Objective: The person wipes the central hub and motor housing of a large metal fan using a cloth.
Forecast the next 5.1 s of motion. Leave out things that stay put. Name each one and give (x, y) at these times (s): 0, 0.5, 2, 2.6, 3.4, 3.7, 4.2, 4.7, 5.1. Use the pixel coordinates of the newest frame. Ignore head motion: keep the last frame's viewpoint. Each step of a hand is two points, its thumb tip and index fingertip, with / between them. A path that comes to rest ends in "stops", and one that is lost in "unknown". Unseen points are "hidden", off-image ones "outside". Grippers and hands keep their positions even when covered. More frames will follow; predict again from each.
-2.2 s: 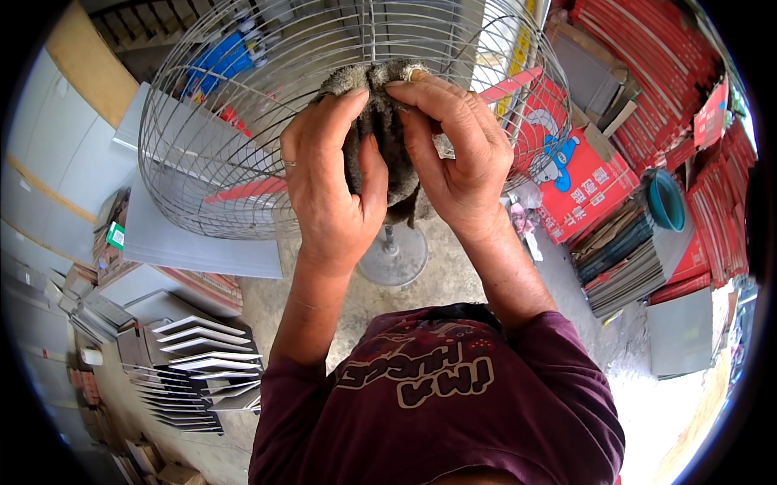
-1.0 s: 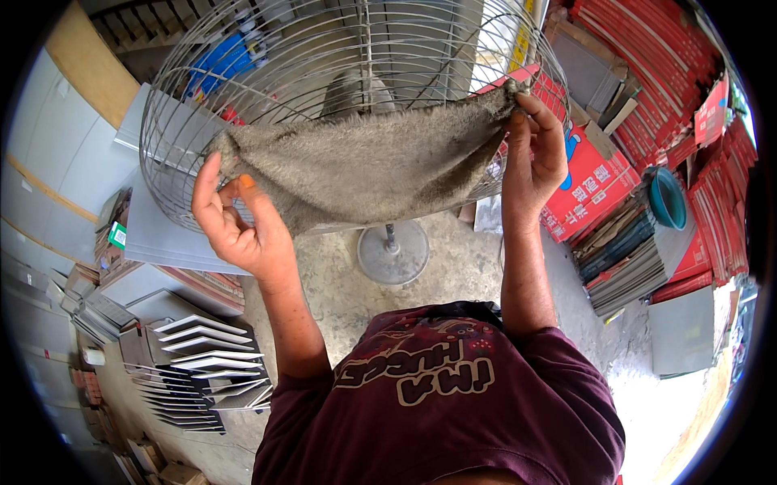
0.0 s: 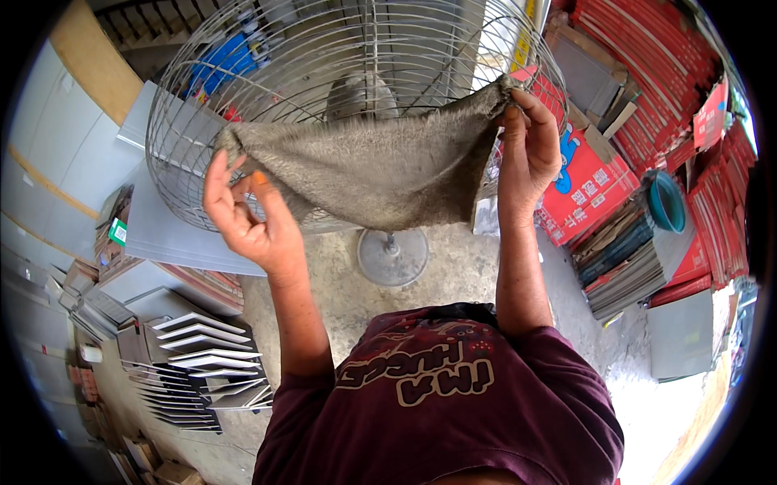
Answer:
gray-brown cleaning cloth: (370, 167) (369, 166) (382, 156) (369, 148) (384, 148) (373, 171) (370, 156) (368, 160) (372, 164)
left hand: (262, 177)/(223, 154) (227, 175)/(210, 161) (303, 114)/(296, 83) (228, 168)/(202, 147) (327, 122)/(315, 86) (254, 154)/(221, 130) (241, 162)/(209, 138) stops
right hand: (505, 110)/(512, 95) (520, 107)/(528, 94) (450, 78)/(451, 57) (522, 92)/(528, 75) (435, 86)/(438, 63) (505, 88)/(514, 70) (515, 93)/(523, 77) stops

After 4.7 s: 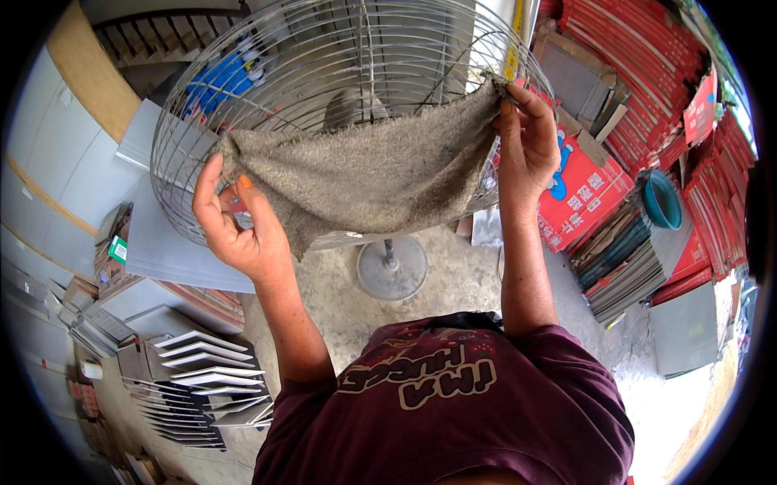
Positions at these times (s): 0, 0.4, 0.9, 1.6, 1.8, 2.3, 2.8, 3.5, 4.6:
gray-brown cleaning cloth: (367, 177) (370, 180) (414, 176) (390, 147) (386, 137) (389, 178) (388, 174) (379, 167) (349, 186)
left hand: (244, 179)/(214, 160) (249, 180)/(216, 161) (348, 123)/(344, 81) (356, 119)/(364, 73) (347, 119)/(348, 76) (274, 151)/(247, 119) (282, 150)/(258, 115) (318, 140)/(293, 101) (231, 198)/(192, 182)
right hand: (502, 108)/(511, 90) (502, 105)/(510, 90) (511, 100)/(517, 85) (399, 83)/(396, 59) (412, 85)/(411, 57) (500, 95)/(509, 70) (515, 102)/(520, 78) (451, 91)/(448, 59) (466, 133)/(480, 88)

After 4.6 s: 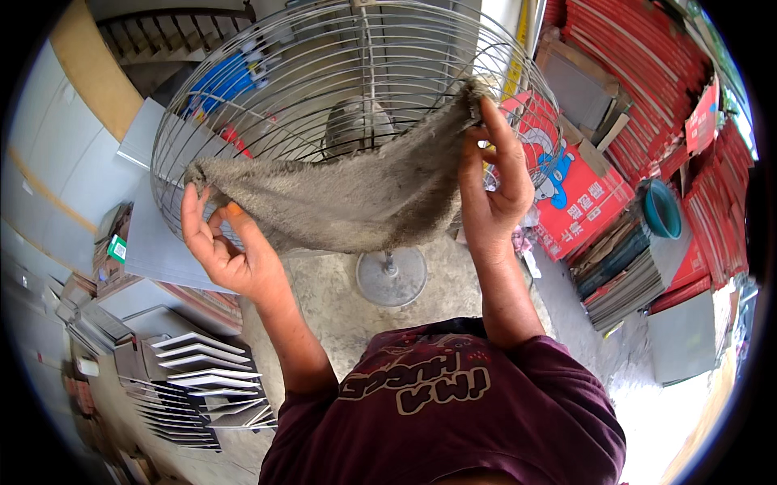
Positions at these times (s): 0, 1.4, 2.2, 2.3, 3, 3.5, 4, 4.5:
gray-brown cleaning cloth: (352, 200) (393, 195) (372, 213) (374, 213) (389, 222) (398, 239) (414, 239) (430, 246)
left hand: (233, 208)/(193, 191) (279, 186)/(235, 156) (189, 217)/(184, 211) (187, 214)/(182, 205) (190, 197)/(182, 189) (357, 179)/(347, 159) (385, 265)/(365, 227) (396, 272)/(396, 243)
right hand: (470, 147)/(486, 104) (494, 134)/(524, 92) (525, 130)/(537, 118) (533, 131)/(543, 120) (557, 136)/(556, 125) (393, 212)/(394, 175) (410, 170)/(408, 164) (446, 164)/(442, 153)

